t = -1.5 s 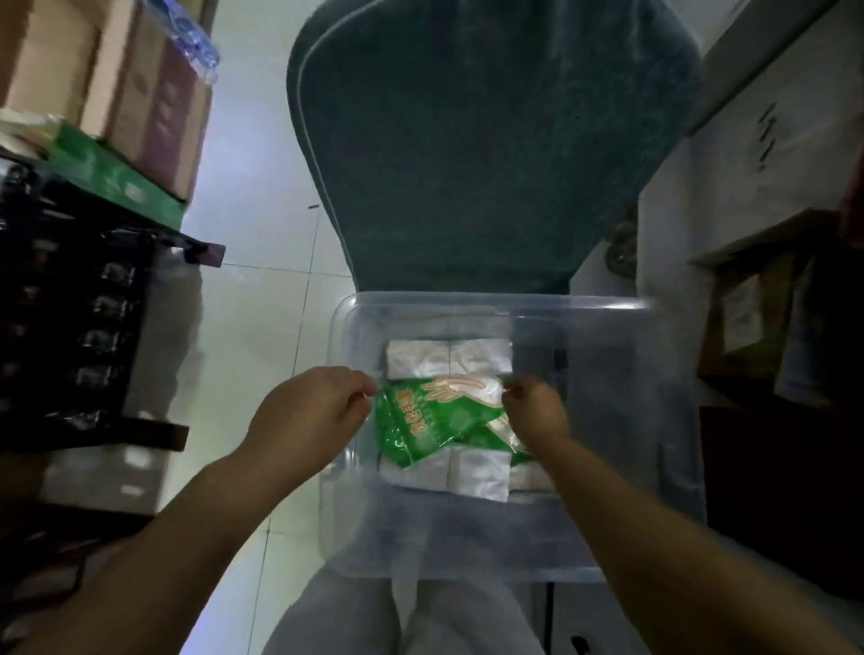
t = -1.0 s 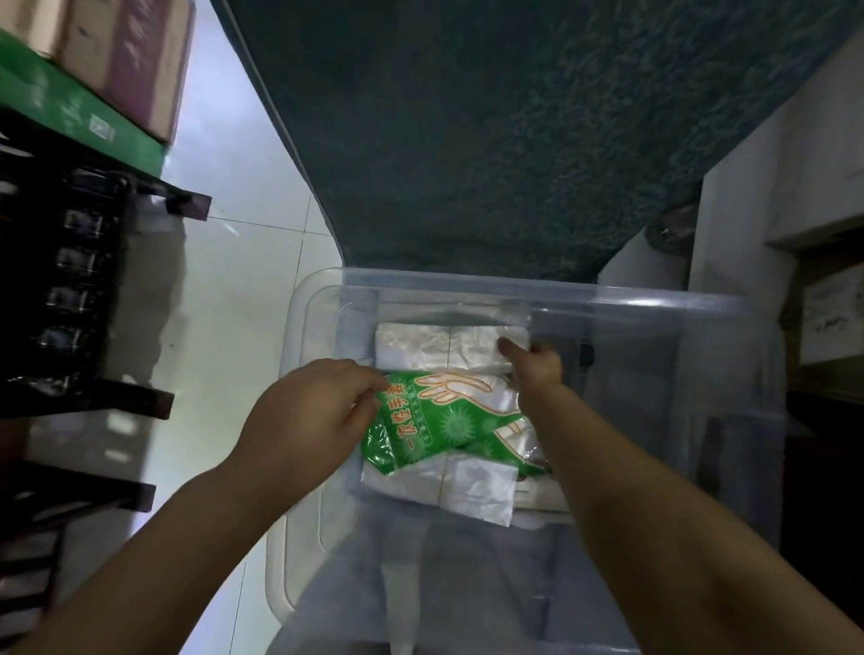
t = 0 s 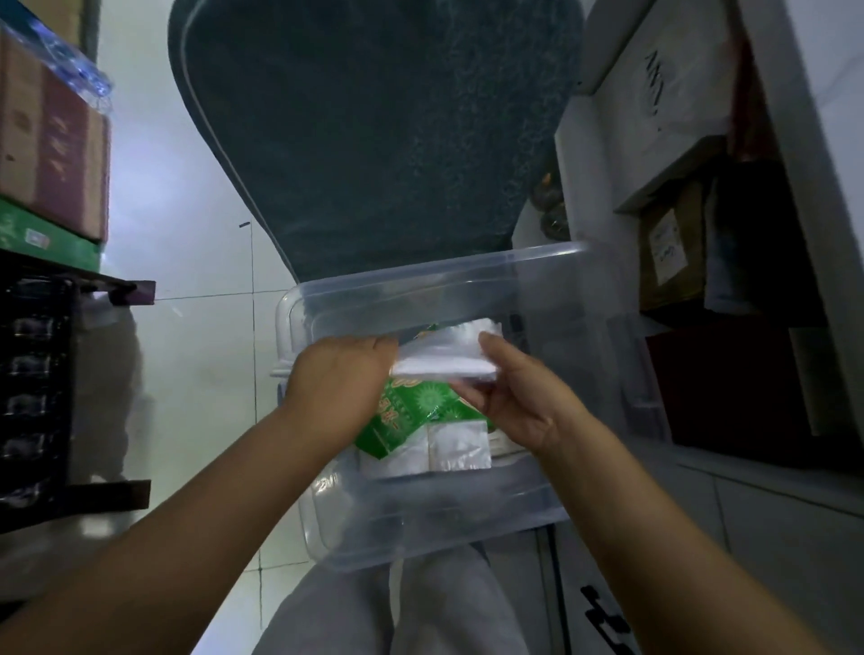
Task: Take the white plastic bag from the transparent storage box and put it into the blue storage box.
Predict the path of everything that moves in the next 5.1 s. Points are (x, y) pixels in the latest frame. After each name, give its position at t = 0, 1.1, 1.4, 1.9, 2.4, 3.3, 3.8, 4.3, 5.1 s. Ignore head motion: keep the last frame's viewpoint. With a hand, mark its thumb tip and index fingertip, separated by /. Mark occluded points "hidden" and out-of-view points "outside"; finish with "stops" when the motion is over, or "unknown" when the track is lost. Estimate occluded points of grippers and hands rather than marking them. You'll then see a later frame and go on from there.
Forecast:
white plastic bag bundle: (419, 359) (371, 359) (455, 480) hidden hidden hidden hidden hidden outside
white plastic bag bundle: (432, 450) (475, 444) (664, 370) hidden hidden hidden hidden hidden hidden
left hand: (366, 397)/(382, 365) (345, 389)/(356, 385) (452, 414)/(459, 389) outside unknown
right hand: (475, 336)/(461, 345) (511, 432)/(524, 434) (669, 435)/(700, 436) outside unknown

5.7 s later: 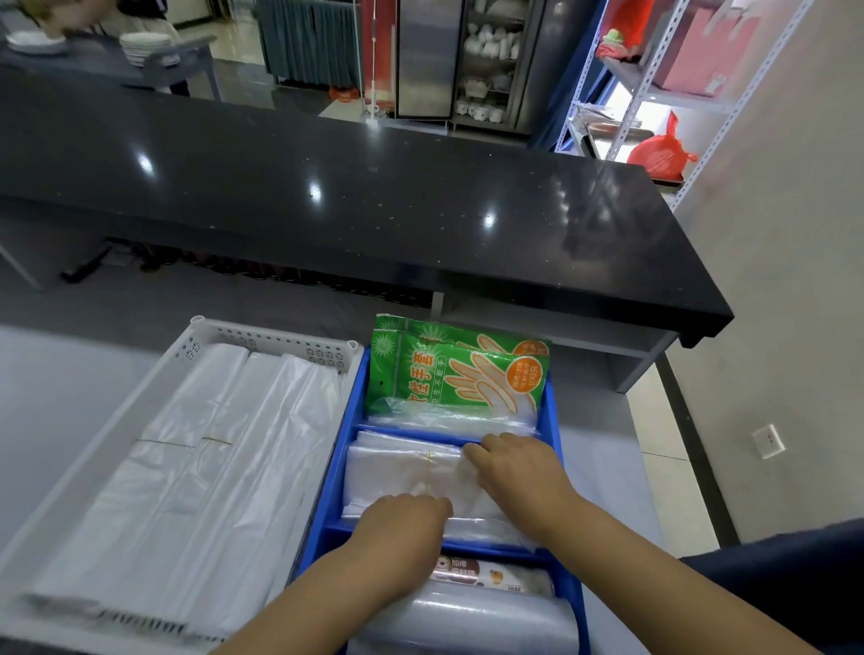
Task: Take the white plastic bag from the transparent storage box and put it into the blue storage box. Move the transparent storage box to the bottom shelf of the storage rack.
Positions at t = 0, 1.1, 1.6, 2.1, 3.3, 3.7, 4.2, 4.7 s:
white plastic bag bundle: (419, 474) (439, 481) (437, 479) (418, 502) hidden hidden hidden hidden
left hand: (439, 528)/(449, 518) (405, 478)/(414, 445) (379, 473)/(399, 449) (282, 529)/(281, 532) unknown
right hand: (485, 481)/(473, 458) (478, 495)/(475, 473) (505, 516)/(497, 495) (398, 570)/(392, 554) unknown

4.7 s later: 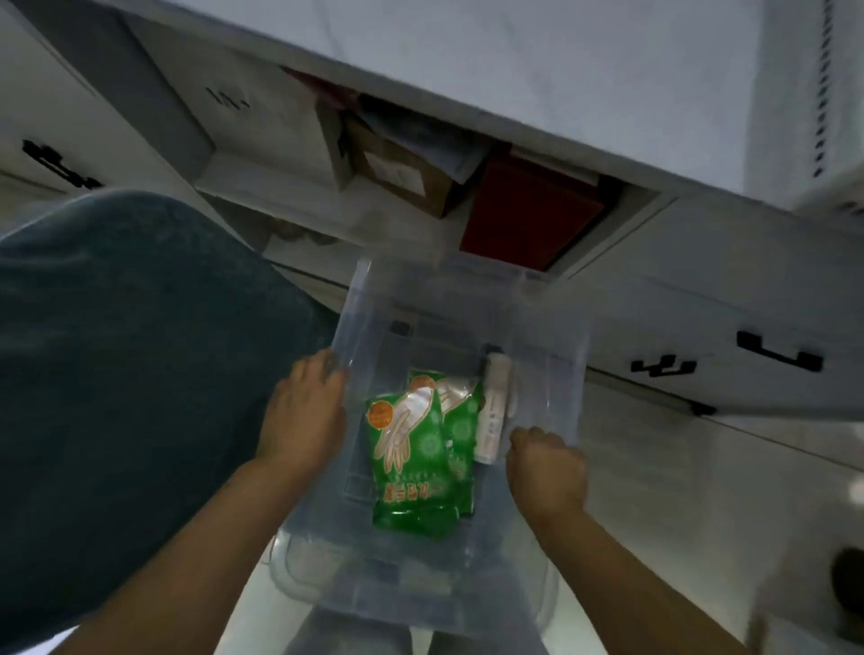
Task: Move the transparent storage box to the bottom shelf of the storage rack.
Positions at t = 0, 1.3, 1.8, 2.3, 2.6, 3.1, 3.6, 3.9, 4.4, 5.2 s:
transparent storage box: (443, 439) (434, 439) (455, 459) (674, 647) outside outside outside outside outside outside
left hand: (327, 405)/(339, 366) (323, 414)/(338, 363) (360, 413)/(357, 386) (629, 539)/(638, 512) outside outside outside outside outside outside
right hand: (533, 497)/(524, 484) (503, 459)/(494, 442) (588, 485)/(589, 479) outside outside outside outside outside outside outside

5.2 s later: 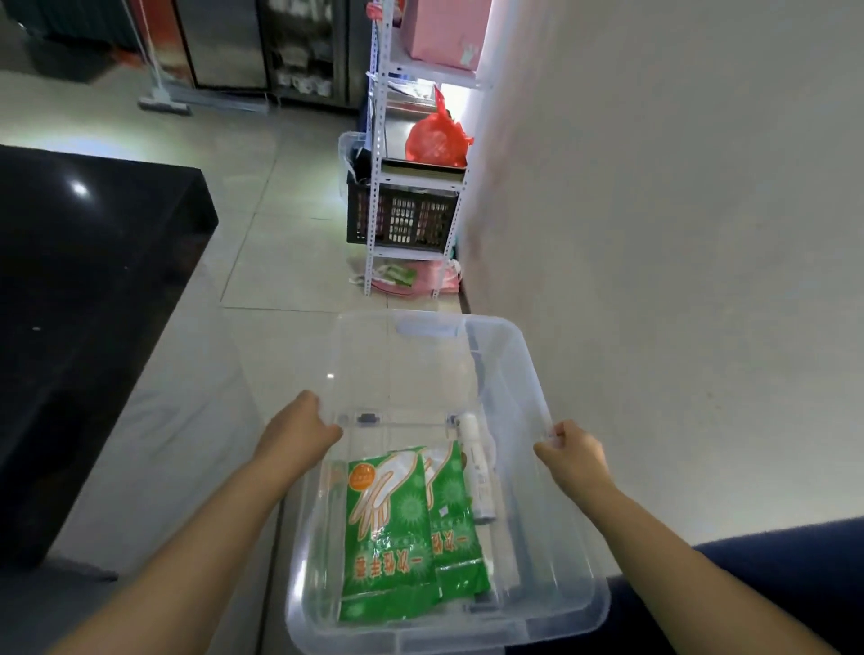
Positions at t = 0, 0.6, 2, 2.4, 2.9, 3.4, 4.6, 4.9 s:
transparent storage box: (435, 486) (409, 283) (259, 115) (232, 86) (255, 73) (270, 92) (304, 168) (305, 163)
left hand: (336, 426)/(317, 415) (326, 269)/(310, 265) (202, 100)/(189, 100) (181, 68)/(171, 67) (216, 55)/(210, 54) (241, 81)/(237, 82) (278, 163)/(276, 164) (287, 142)/(290, 145)
right hand: (543, 448)/(550, 449) (461, 253)/(464, 248) (295, 100)/(296, 98) (273, 80)/(277, 81) (291, 76)/(297, 78) (302, 96)/(308, 98) (331, 172)/(334, 173) (333, 156)/(336, 158)

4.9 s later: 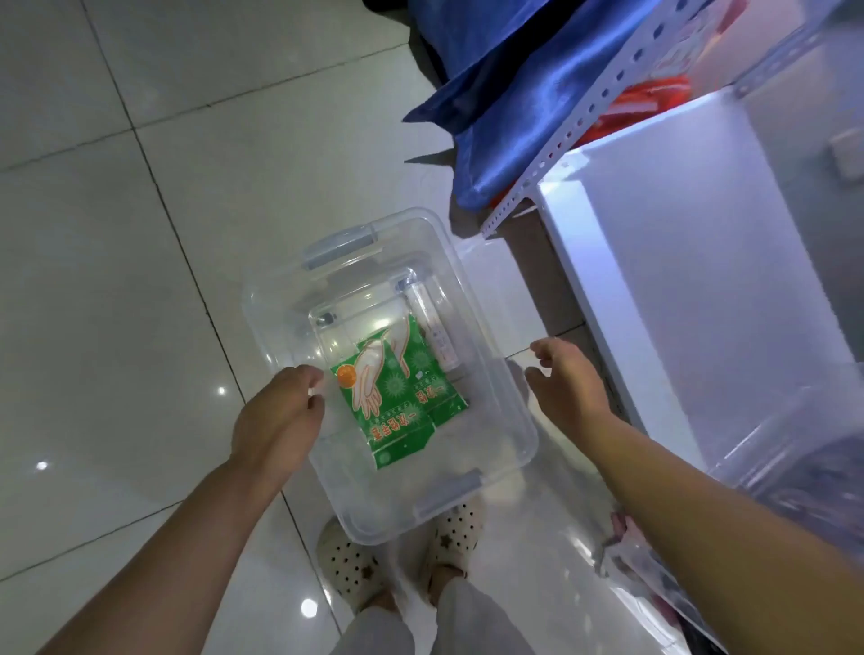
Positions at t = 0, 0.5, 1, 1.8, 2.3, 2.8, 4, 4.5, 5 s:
transparent storage box: (391, 375) (391, 375) (391, 375) (391, 375) (391, 375) (391, 375) (391, 375) (391, 375) (406, 386)
transparent box lid: (783, 473) outside outside (395, 349) (397, 348) (400, 354) (417, 384) (419, 383) (410, 382)
left hand: (312, 392)/(318, 371) (536, 433)/(546, 411) (346, 407)/(376, 399) (269, 414)/(327, 384) (260, 428)/(286, 423) (276, 433)/(303, 420) (347, 290)/(322, 244) (346, 271)/(334, 248) (328, 277)/(309, 278)
right hand: (533, 367)/(533, 346) outside outside (339, 510)/(378, 488) (410, 508)/(425, 513) (446, 476)/(471, 498) (433, 428)/(459, 405) (461, 465)/(486, 450) (482, 483)/(486, 493)

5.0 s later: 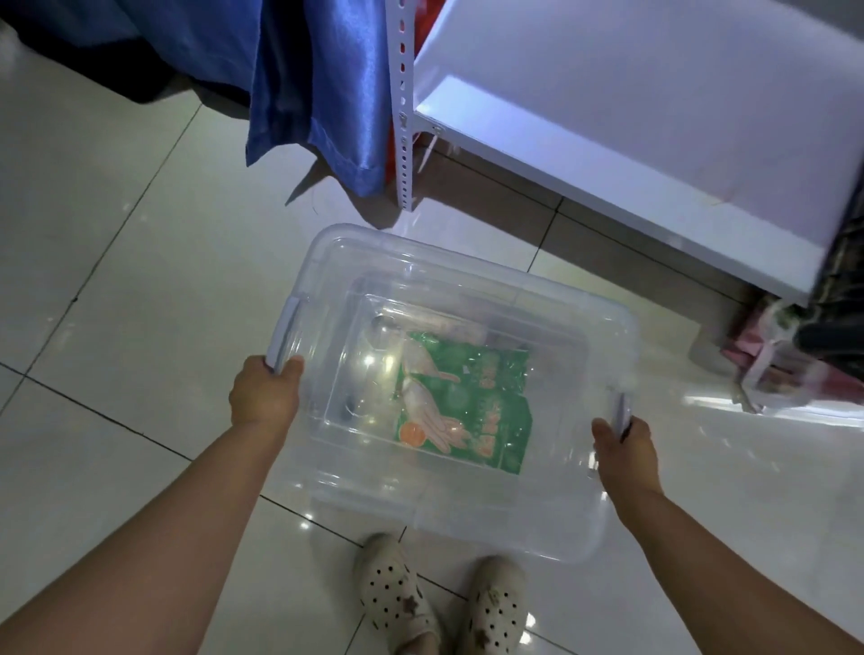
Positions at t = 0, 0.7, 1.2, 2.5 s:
transparent storage box: (452, 394) outside outside outside
transparent box lid: (452, 386) (759, 327) outside outside
left hand: (294, 357)/(278, 372) (357, 72)/(312, 132) outside outside
right hand: (597, 422)/(608, 427) outside outside (745, 1)/outside

